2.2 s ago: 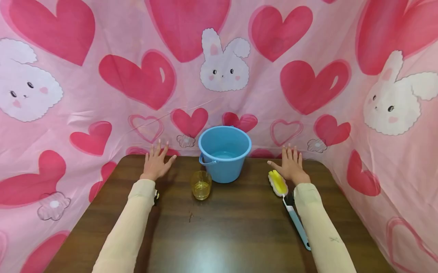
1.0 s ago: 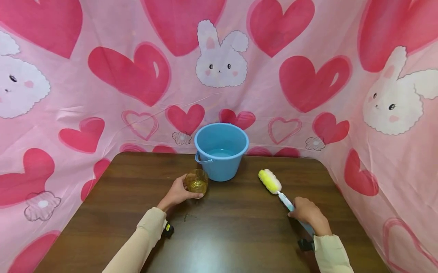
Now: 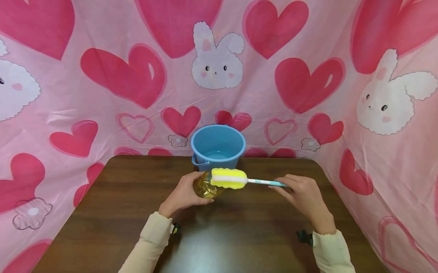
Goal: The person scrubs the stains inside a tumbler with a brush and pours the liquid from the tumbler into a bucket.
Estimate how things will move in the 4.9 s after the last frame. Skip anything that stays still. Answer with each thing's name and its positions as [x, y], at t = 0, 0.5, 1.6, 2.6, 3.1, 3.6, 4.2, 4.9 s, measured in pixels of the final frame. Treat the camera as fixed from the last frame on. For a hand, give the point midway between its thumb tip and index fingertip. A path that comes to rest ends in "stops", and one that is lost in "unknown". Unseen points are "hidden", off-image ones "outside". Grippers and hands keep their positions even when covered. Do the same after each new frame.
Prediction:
amber glass tumbler: [206, 187] [208, 181] [212, 186] [214, 188] [213, 192] [209, 188] [218, 193] [218, 193]
yellow sponge brush with blue handle: [259, 182] [249, 177] [240, 182] [251, 180] [242, 184] [246, 182] [247, 185] [246, 192]
left hand: [211, 190] [213, 181] [216, 191] [221, 193] [220, 194] [216, 191] [224, 199] [222, 197]
right hand: [275, 189] [263, 182] [252, 186] [268, 182] [259, 188] [263, 186] [261, 188] [260, 196]

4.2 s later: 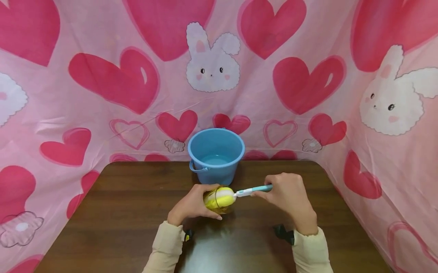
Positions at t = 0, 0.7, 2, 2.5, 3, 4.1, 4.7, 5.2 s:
amber glass tumbler: [216, 200] [217, 200] [205, 190] [211, 190] [214, 192] [206, 192] stops
left hand: [223, 206] [220, 204] [212, 194] [218, 195] [220, 197] [211, 194] [213, 194] [215, 194]
right hand: [261, 195] [260, 203] [254, 193] [271, 189] [267, 189] [265, 197] [259, 196] [262, 192]

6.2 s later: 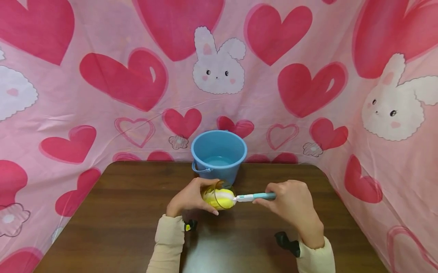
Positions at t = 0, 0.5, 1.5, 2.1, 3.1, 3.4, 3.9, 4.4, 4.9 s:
amber glass tumbler: [214, 195] [216, 193] [224, 189] [224, 190] [219, 188] [217, 187] [220, 188] [218, 187] [223, 190]
yellow sponge brush with blue handle: [247, 197] [258, 191] [256, 188] [254, 192] [252, 189] [258, 187] [249, 189] [257, 187] [250, 190]
left hand: [221, 197] [222, 196] [229, 194] [230, 196] [227, 194] [224, 192] [226, 193] [225, 192] [229, 194]
right hand: [264, 203] [277, 195] [271, 191] [269, 197] [267, 192] [275, 192] [263, 192] [275, 192] [264, 193]

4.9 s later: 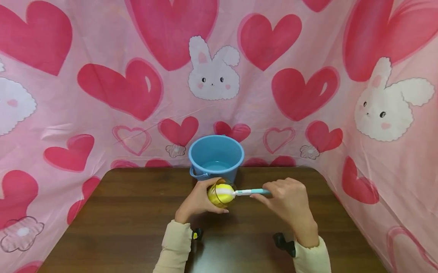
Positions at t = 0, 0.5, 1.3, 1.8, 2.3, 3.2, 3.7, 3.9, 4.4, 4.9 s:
yellow sponge brush with blue handle: [246, 192] [258, 187] [248, 191] [256, 193] [255, 193] [248, 193] [251, 192] [253, 190] [250, 188] [247, 192]
right hand: [260, 195] [275, 192] [262, 194] [274, 197] [273, 196] [261, 196] [268, 195] [271, 192] [266, 191] [262, 196]

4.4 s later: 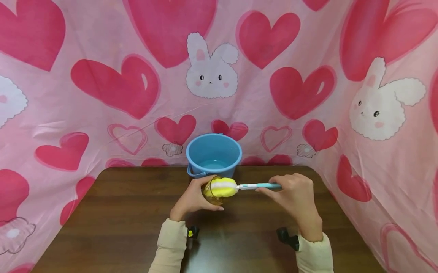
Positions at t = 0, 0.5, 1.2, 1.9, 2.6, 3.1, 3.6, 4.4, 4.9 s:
amber glass tumbler: [214, 190] [213, 191] [215, 191] [214, 191] [215, 192] [215, 191] [217, 193] [222, 197] [220, 195]
yellow sponge brush with blue handle: [250, 187] [246, 191] [252, 189] [247, 193] [247, 192] [250, 189] [254, 188] [251, 199] [258, 194]
left hand: [221, 195] [221, 195] [222, 194] [222, 195] [222, 195] [222, 194] [224, 197] [228, 201] [228, 198]
right hand: [265, 190] [261, 194] [268, 192] [262, 195] [261, 195] [267, 192] [270, 189] [266, 202] [274, 195]

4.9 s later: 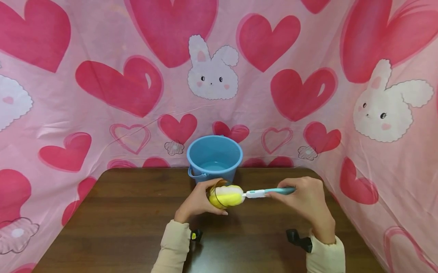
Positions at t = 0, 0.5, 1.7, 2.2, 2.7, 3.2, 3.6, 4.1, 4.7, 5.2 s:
yellow sponge brush with blue handle: [257, 193] [249, 192] [259, 187] [254, 187] [250, 189] [251, 190] [246, 190] [255, 188] [254, 195] [253, 196]
right hand: [272, 195] [264, 194] [278, 190] [270, 189] [264, 191] [267, 192] [262, 193] [272, 191] [269, 197] [268, 199]

